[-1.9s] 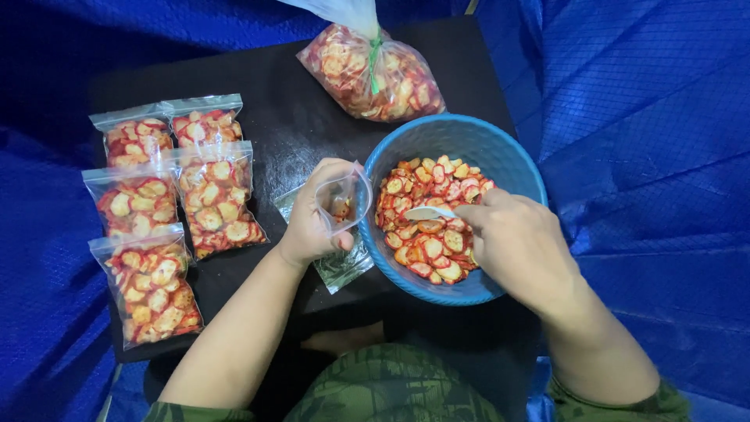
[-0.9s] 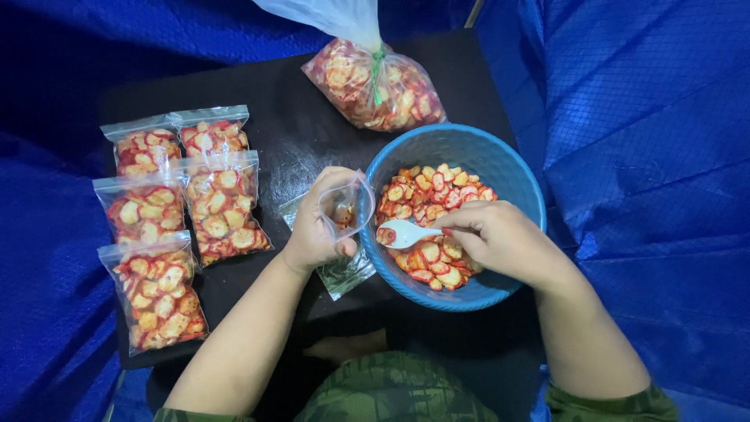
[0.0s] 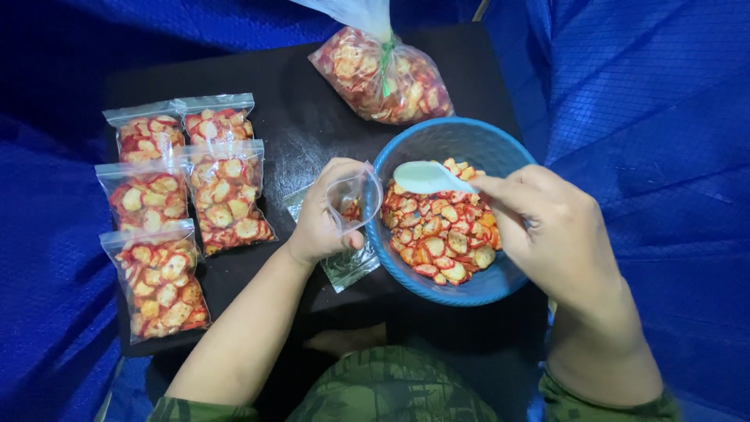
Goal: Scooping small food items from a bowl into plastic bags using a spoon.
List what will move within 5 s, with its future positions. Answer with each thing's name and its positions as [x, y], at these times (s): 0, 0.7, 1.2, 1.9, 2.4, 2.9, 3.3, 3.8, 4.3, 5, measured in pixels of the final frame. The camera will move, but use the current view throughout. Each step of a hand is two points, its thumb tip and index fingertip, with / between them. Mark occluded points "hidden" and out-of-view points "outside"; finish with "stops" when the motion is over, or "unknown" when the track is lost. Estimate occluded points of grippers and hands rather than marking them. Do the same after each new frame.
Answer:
white plastic spoon: [445, 181] [419, 224] [430, 216] [394, 179] [431, 193] [432, 210] [426, 223] [433, 205] [419, 232] [415, 225]
right hand: [492, 206]/[477, 185] [457, 229]/[447, 232] [474, 220]/[453, 217] [446, 193]/[422, 186] [475, 202]/[457, 201] [470, 220]/[450, 216] [468, 227]/[451, 226] [474, 217]/[457, 212] [460, 240]/[440, 235] [450, 239]/[438, 232]

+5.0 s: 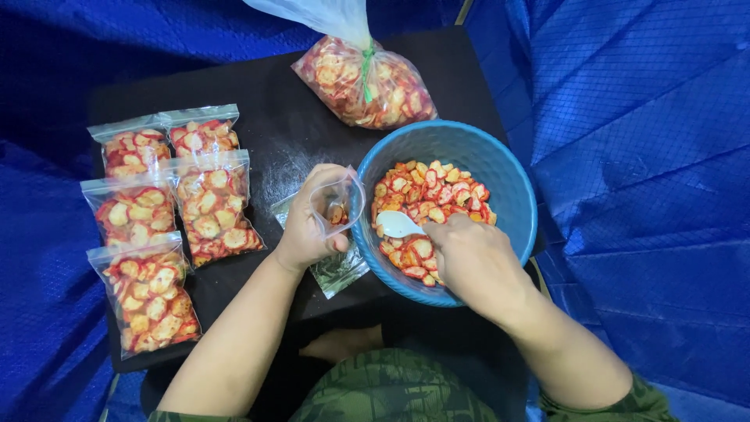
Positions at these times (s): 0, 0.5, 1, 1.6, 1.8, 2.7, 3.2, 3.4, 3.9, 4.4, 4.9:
white plastic spoon: [405, 226] [410, 240] [421, 212] [416, 230] [408, 229] [411, 234] [412, 236] [422, 212] [415, 175] [442, 213] [416, 217]
right hand: [440, 239]/[429, 233] [449, 249]/[431, 244] [469, 232]/[445, 218] [456, 248]/[441, 236] [445, 242]/[432, 238] [437, 236]/[434, 242] [457, 234]/[439, 234] [477, 223]/[451, 216] [470, 213]/[450, 186] [479, 216]/[465, 219] [453, 218]/[438, 216]

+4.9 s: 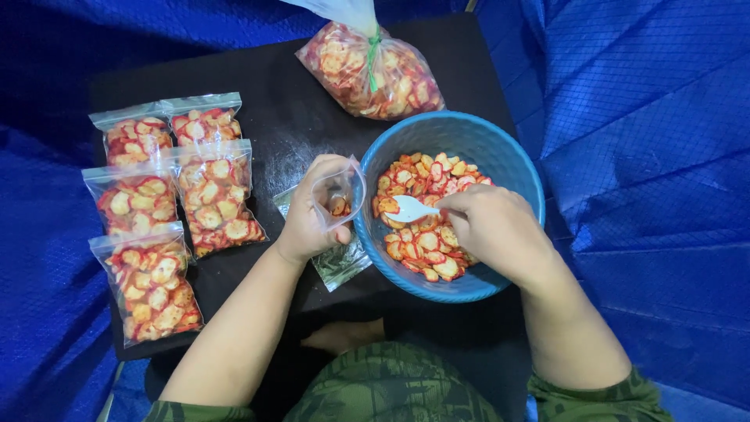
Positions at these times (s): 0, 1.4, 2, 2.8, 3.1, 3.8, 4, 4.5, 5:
white plastic spoon: [418, 210] [421, 217] [410, 227] [401, 175] [390, 168] [425, 207] [417, 211] [412, 220] [400, 174]
right hand: [456, 211]/[441, 209] [452, 221]/[452, 230] [450, 227]/[433, 225] [453, 190]/[431, 184] [448, 195]/[430, 174] [458, 214]/[449, 222] [453, 222]/[443, 221] [455, 227]/[438, 222] [454, 195]/[438, 177]

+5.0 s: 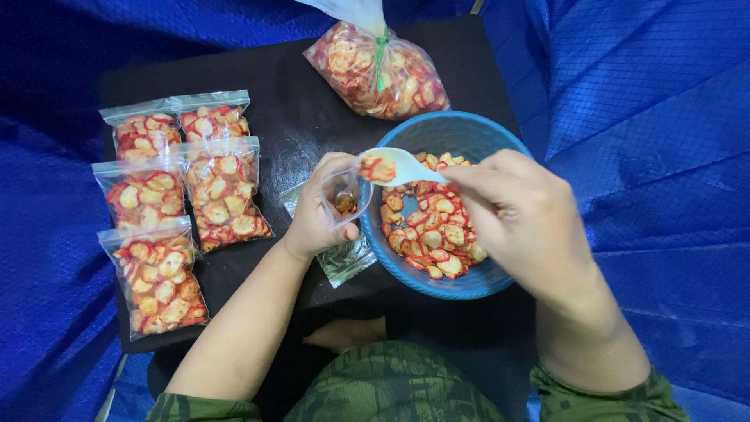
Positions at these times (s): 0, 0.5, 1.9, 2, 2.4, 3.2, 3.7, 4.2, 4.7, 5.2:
white plastic spoon: [411, 170] [430, 178] [431, 202] [428, 194] [429, 203] [433, 166] [385, 165] [369, 166] [443, 215] [434, 201]
right hand: [464, 192]/[449, 174] [475, 196]/[467, 182] [461, 216]/[454, 217] [455, 210]/[447, 208] [469, 208]/[450, 205] [477, 191]/[457, 181] [440, 188]/[414, 173] [440, 185]/[407, 176] [477, 223]/[473, 233] [463, 210]/[461, 222]

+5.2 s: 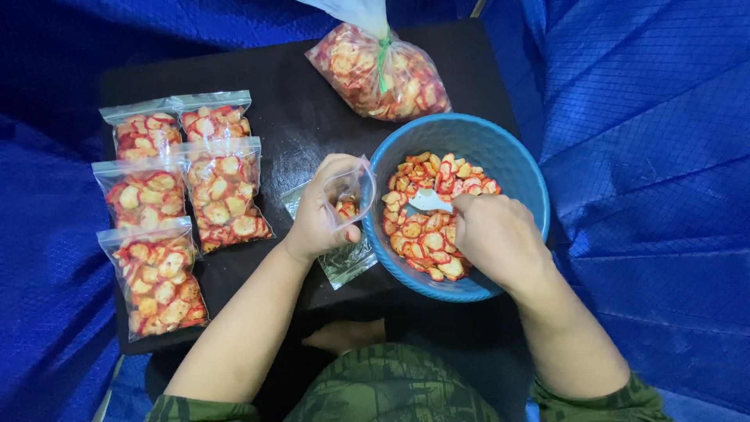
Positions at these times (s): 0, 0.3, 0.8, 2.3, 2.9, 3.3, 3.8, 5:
white plastic spoon: [435, 203] [438, 196] [406, 169] [439, 177] [434, 199] [439, 197] [386, 176] [424, 209]
right hand: [463, 211]/[462, 223] [477, 208]/[458, 206] [457, 194]/[437, 185] [473, 200]/[460, 194] [475, 208]/[457, 205] [489, 210]/[468, 203] [450, 191]/[423, 185] [467, 212]/[451, 214]

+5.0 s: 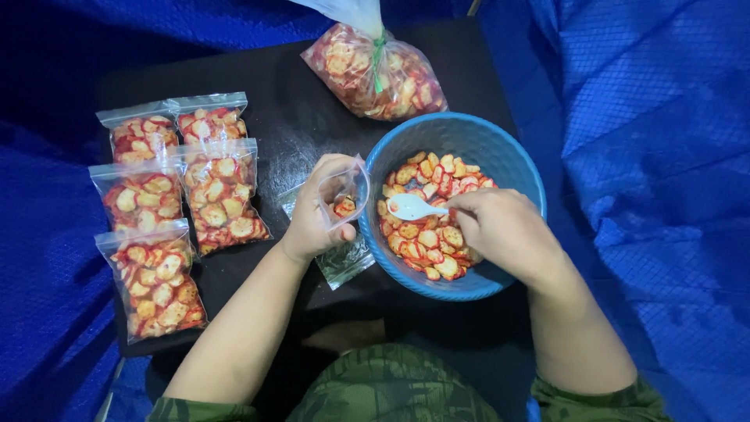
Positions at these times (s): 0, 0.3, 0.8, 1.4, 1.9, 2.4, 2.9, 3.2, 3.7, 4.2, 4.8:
white plastic spoon: [422, 209] [443, 191] [427, 203] [431, 204] [421, 206] [412, 198] [422, 175] [384, 174] [431, 190] [428, 190] [435, 182]
right hand: [466, 212]/[450, 214] [485, 199]/[470, 201] [469, 205]/[454, 207] [473, 209]/[458, 211] [461, 209]/[446, 209] [452, 205]/[438, 197] [469, 195]/[450, 188] [451, 200]/[425, 181] [458, 204]/[461, 211] [469, 198]/[459, 200] [471, 197]/[455, 193]

